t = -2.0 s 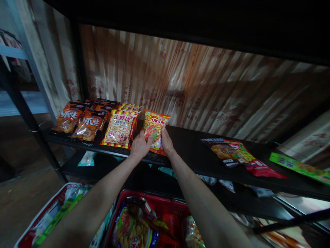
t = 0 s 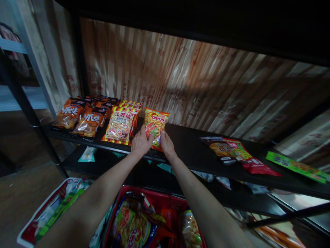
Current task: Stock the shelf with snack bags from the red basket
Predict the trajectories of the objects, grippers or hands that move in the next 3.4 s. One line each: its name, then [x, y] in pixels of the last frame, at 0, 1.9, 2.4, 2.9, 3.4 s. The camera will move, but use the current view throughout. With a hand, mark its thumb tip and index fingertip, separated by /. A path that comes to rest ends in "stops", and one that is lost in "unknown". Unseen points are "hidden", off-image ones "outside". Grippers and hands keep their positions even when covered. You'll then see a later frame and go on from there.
blue and yellow snack bag: [133, 225] [135, 212] [128, 210] [127, 213] [126, 195]
left hand: [151, 135]/[144, 126] [130, 219]/[127, 213] [128, 212]/[119, 211] [125, 216]/[118, 216] [124, 199]/[119, 200]

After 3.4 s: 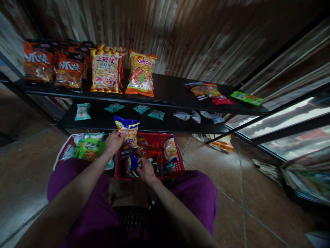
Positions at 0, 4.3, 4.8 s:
blue and yellow snack bag: [127, 132] [145, 148] [150, 149]
left hand: [126, 133]/[123, 136] [157, 145]/[156, 145] [149, 141]/[149, 139]

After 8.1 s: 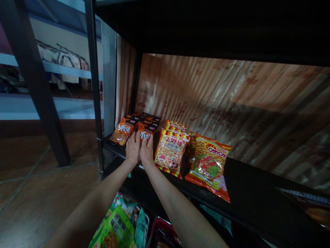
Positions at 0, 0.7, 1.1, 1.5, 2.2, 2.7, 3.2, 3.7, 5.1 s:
left hand: [142, 141]/[139, 132] [142, 138]/[136, 129] [143, 139]/[138, 130] [142, 139]/[138, 131] [142, 139]/[137, 131] [139, 144]/[137, 136] [136, 155]/[136, 143] [137, 147]/[136, 139] [135, 148]/[134, 139]
right hand: [146, 139]/[152, 134] [148, 137]/[150, 136] [148, 138]/[151, 136] [148, 139]/[150, 136] [148, 140]/[153, 137] [146, 138]/[153, 138] [144, 139]/[149, 137] [141, 140]/[152, 135] [140, 146]/[151, 136]

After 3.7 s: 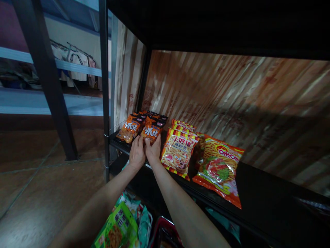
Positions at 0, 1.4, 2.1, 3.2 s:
left hand: [143, 145]/[143, 137] [142, 146]/[140, 137] [141, 149]/[140, 138] [141, 152]/[136, 140]
right hand: [147, 139]/[159, 134] [146, 145]/[157, 135] [145, 147]/[156, 136] [146, 148]/[153, 137]

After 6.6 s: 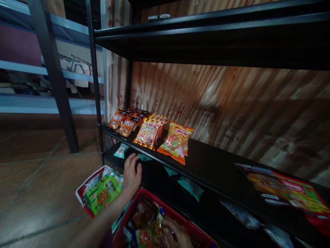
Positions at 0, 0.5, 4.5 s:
blue and yellow snack bag: [157, 231] [153, 188] hidden
left hand: [138, 164]/[140, 157] [126, 123]/[125, 121] unknown
right hand: [164, 228]/[159, 224] [132, 139]/[134, 134] unknown

